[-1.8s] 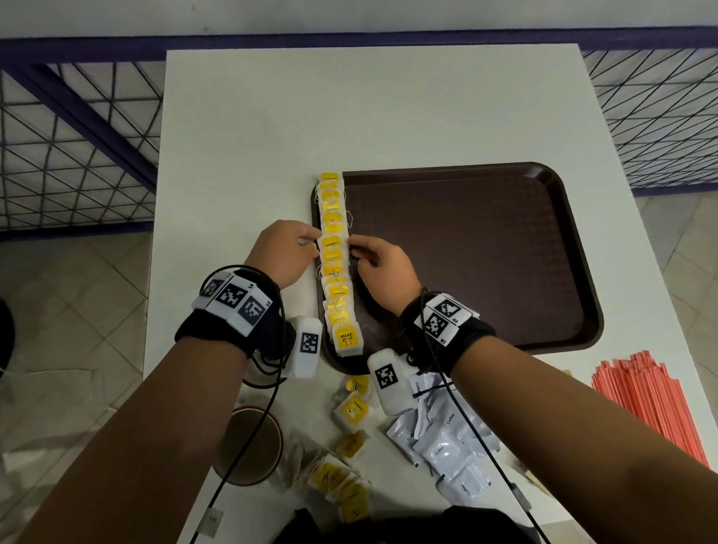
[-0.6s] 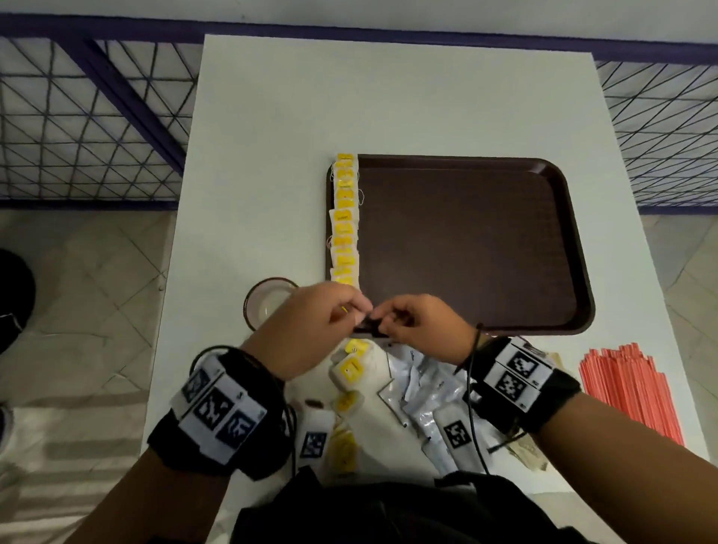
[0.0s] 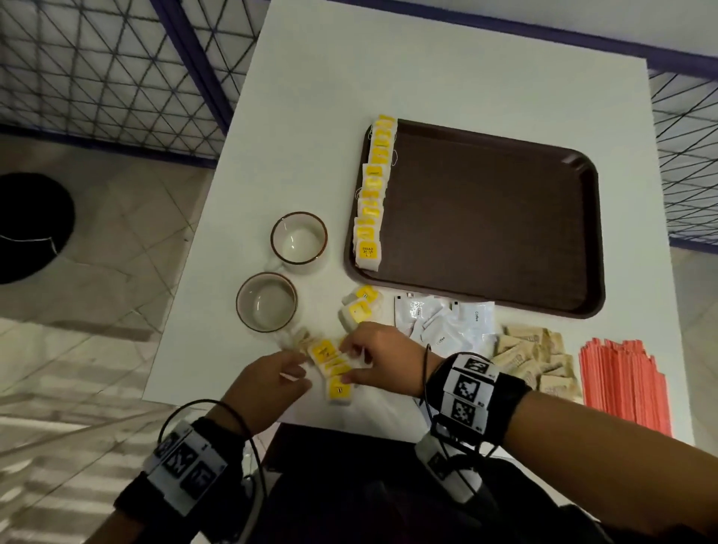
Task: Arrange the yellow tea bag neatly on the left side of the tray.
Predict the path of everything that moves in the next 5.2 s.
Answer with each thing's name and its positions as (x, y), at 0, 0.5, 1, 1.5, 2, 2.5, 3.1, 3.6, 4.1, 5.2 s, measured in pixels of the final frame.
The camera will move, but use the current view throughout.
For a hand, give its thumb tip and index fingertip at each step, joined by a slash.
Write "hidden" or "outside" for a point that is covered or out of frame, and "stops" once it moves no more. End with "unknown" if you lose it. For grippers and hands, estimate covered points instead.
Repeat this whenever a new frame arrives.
bunch of yellow tea bags: (335, 375) (340, 366) (371, 351) (378, 352) (379, 354) (379, 353) (396, 323) (449, 197) (417, 157) (406, 164)
small bunch of yellow tea bags: (315, 347) (315, 347) (315, 347) (315, 347) (326, 354) (332, 355) (356, 339) (401, 154) (424, 123) (418, 128)
left hand: (314, 386)/(310, 363) (335, 372)/(336, 369) (294, 372)/(295, 366) (292, 371)/(294, 363) (321, 362)/(318, 336) (322, 355)/(319, 352) (338, 336)/(335, 337) (386, 147)/(382, 146) (419, 115)/(416, 115) (404, 126)/(411, 129)
right hand: (342, 379)/(343, 351) (353, 370)/(351, 363) (378, 348)/(382, 345) (383, 346)/(387, 345) (384, 349)/(387, 346) (384, 348)/(386, 343) (404, 321)/(410, 319) (460, 195)/(468, 193) (427, 149)/(433, 145) (420, 167)/(425, 161)

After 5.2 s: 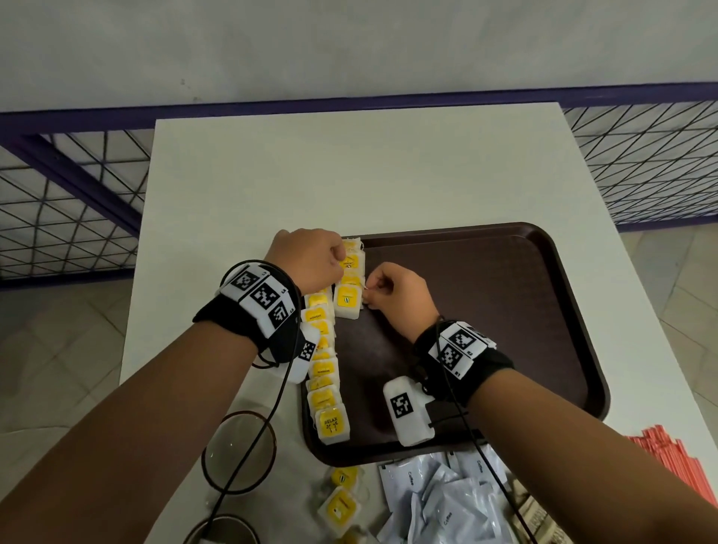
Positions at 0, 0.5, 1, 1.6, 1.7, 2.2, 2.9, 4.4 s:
bunch of yellow tea bags: (349, 293) (349, 296) (347, 299) (355, 308) (353, 310) stops
left hand: (334, 260)/(344, 258) (344, 269)/(339, 271) (332, 269)/(345, 267) (335, 267)/(349, 277) (336, 272)/(350, 282) (338, 270)/(350, 280) (331, 236)/(339, 225) (334, 234)/(351, 243)
right hand: (365, 294)/(369, 290) (359, 293)/(363, 292) (347, 301)/(355, 290) (362, 310)/(371, 295) (360, 316)/(367, 300) (366, 304)/(369, 300) (375, 282)/(361, 273) (362, 268)/(362, 248)

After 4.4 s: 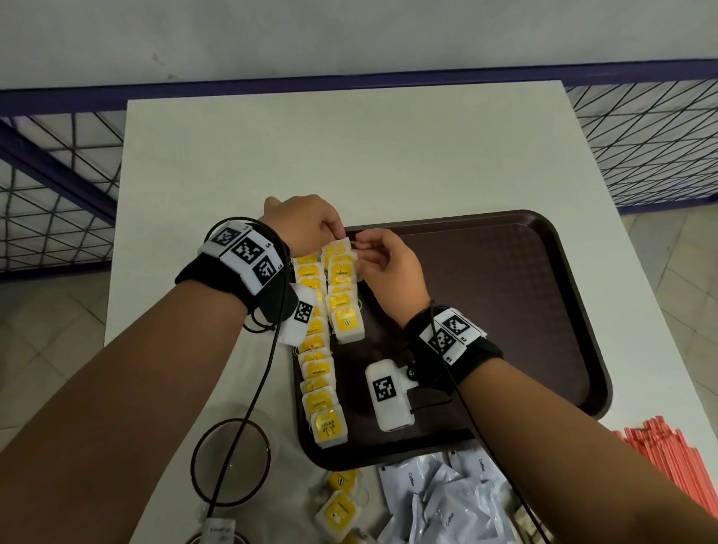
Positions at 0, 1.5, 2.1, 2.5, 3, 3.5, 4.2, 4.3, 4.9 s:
left hand: (327, 226)/(345, 235) (337, 220)/(347, 222) (320, 217)/(329, 217) (319, 217)/(332, 216) (320, 220)/(328, 212) (325, 230)/(332, 220) (324, 249)/(341, 250) (331, 257)/(344, 253) (343, 277)/(359, 270)
right hand: (358, 262)/(357, 241) (348, 250)/(350, 237) (355, 260)/(352, 250) (342, 254)/(345, 252) (349, 258)/(357, 242) (353, 263)/(356, 254) (371, 292)/(363, 286) (363, 301)/(353, 292) (385, 326)/(374, 316)

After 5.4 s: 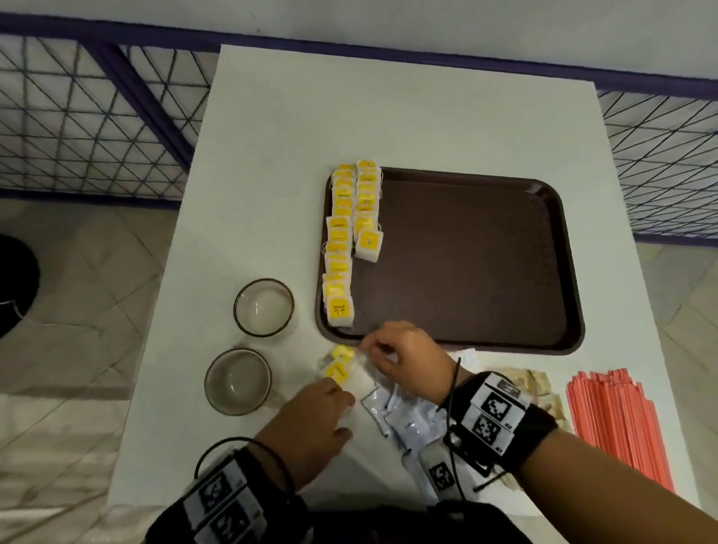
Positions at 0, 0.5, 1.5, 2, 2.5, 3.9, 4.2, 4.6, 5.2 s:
yellow tea bag: hidden hidden (353, 286) (378, 277) (372, 251) (373, 243) (373, 243) (365, 241) (365, 241)
pair of yellow tea bags: (339, 366) (329, 382) (397, 289) (407, 280) (411, 265) (367, 271) stops
left hand: (360, 433)/(361, 399) (339, 425)/(337, 403) (355, 294)/(369, 287) (376, 285)/(391, 278) (369, 249)/(374, 248) (359, 240)/(368, 245) (358, 237)/(367, 241) (343, 222)/(352, 219) (346, 217)/(358, 216)
right hand: (373, 355)/(362, 350) (344, 379)/(328, 364) (402, 293)/(402, 284) (418, 281)/(415, 265) (414, 267)/(413, 259) (373, 275)/(388, 266) (371, 286)/(380, 279) (388, 260)/(379, 241) (393, 250)/(384, 233)

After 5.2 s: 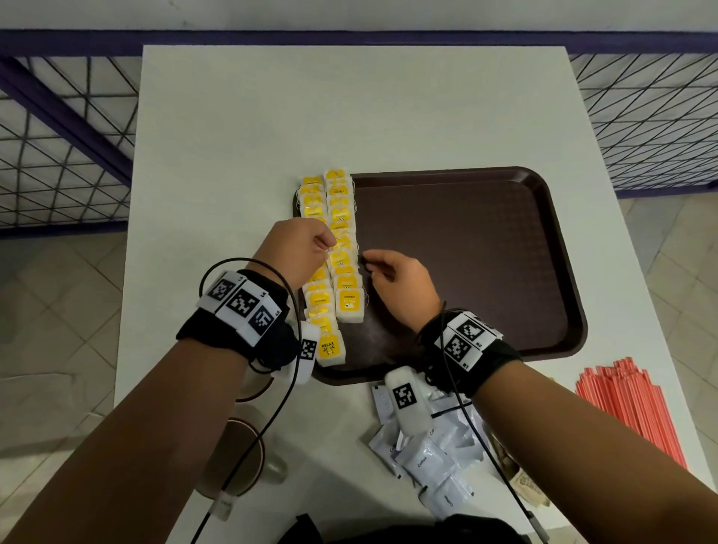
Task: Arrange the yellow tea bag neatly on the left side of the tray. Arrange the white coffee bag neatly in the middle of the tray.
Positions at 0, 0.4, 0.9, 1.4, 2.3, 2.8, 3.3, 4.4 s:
bunch of white coffee bags: (429, 443) (429, 443) (429, 443) (429, 443) (429, 443) (429, 443) (431, 434) (394, 405)
left hand: (321, 245)/(333, 240) (326, 238)/(339, 234) (331, 245)/(340, 241) (319, 231)/(332, 224) (302, 205)/(306, 181) (397, 360)/(411, 342) (446, 483)/(403, 395) (386, 413)/(375, 380)
right hand: (378, 272)/(364, 253) (372, 267)/(359, 252) (376, 278)/(359, 263) (372, 255)/(356, 231) (356, 219)/(348, 185) (445, 367)/(429, 340) (438, 471)/(417, 391) (465, 376)/(461, 359)

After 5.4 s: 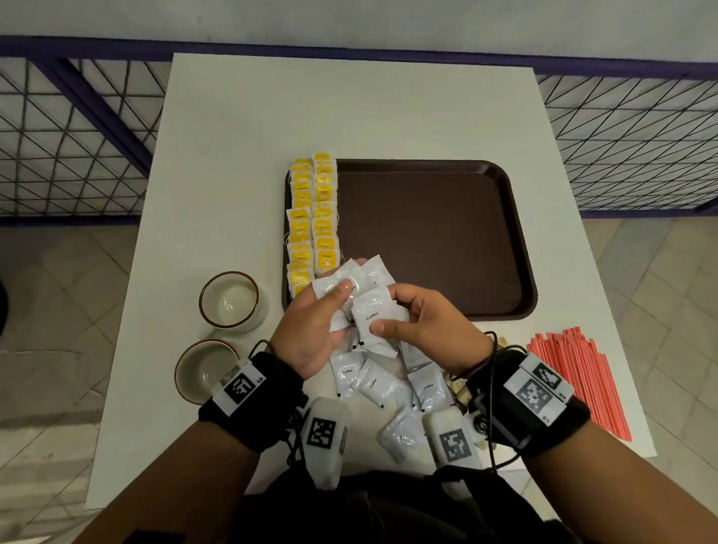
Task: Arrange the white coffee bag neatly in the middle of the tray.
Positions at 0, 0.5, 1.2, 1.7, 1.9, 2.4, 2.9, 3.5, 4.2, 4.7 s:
bunch of white coffee bags: (361, 302) (371, 292) (373, 299) (373, 289) (374, 289) (365, 286) (340, 292) (356, 322) (340, 288) (351, 255)
left hand: (351, 280)/(363, 261) (347, 255)/(352, 244) (371, 300)/(374, 287) (370, 297)/(376, 279) (384, 302)/(387, 290) (383, 299)/(383, 270) (363, 288)/(368, 261) (368, 279)/(398, 278) (361, 271)/(358, 246) (367, 236)/(361, 221)
right hand: (371, 324)/(366, 303) (393, 317)/(385, 294) (398, 299)/(390, 278) (400, 274)/(398, 258) (392, 267)/(378, 268) (395, 280)/(400, 282) (348, 315)/(370, 259) (335, 347)/(333, 289) (368, 296)/(367, 281) (359, 270)/(363, 267)

